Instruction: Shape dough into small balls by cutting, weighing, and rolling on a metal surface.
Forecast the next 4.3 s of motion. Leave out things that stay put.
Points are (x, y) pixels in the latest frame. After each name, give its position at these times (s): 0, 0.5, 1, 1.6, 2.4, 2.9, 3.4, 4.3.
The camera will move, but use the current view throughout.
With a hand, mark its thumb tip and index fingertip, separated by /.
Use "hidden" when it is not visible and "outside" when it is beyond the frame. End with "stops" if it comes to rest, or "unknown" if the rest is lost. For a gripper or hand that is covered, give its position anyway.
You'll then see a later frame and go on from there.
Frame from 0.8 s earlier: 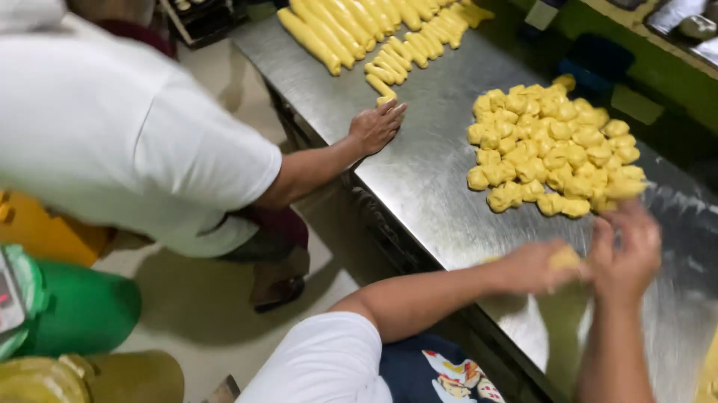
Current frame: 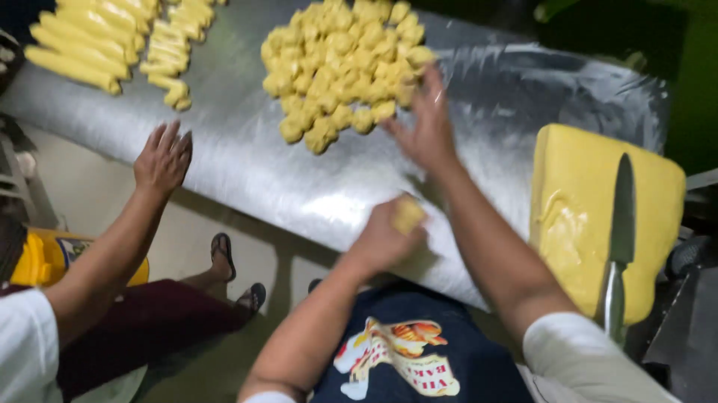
yellow dough strip: (408, 215) (369, 237) (326, 276) (363, 230) (343, 244) (328, 266) (437, 244) hidden
small yellow dough ball: hidden hidden hidden (387, 170) (432, 81) stops
small yellow dough ball: hidden hidden hidden hidden hidden hidden (462, 199) (422, 117)
steel kitchen knife: (620, 246) (620, 246) (620, 246) (620, 246) (620, 246) (620, 246) (620, 246) (601, 239)
left hand: (406, 207)/(409, 204) (356, 181)/(372, 184) (322, 202)/(344, 191) (380, 216)/(383, 233) (342, 200)/(357, 204) (325, 220)/(341, 211) (462, 250)/(467, 258) (557, 176)/(538, 142)
right hand: (382, 120)/(406, 88) (355, 192)/(351, 171) (326, 207)/(331, 203) (357, 170)/(373, 164) (317, 214)/(322, 198) (320, 223)/(332, 227) (434, 197)/(451, 192) (566, 286)/(608, 265)

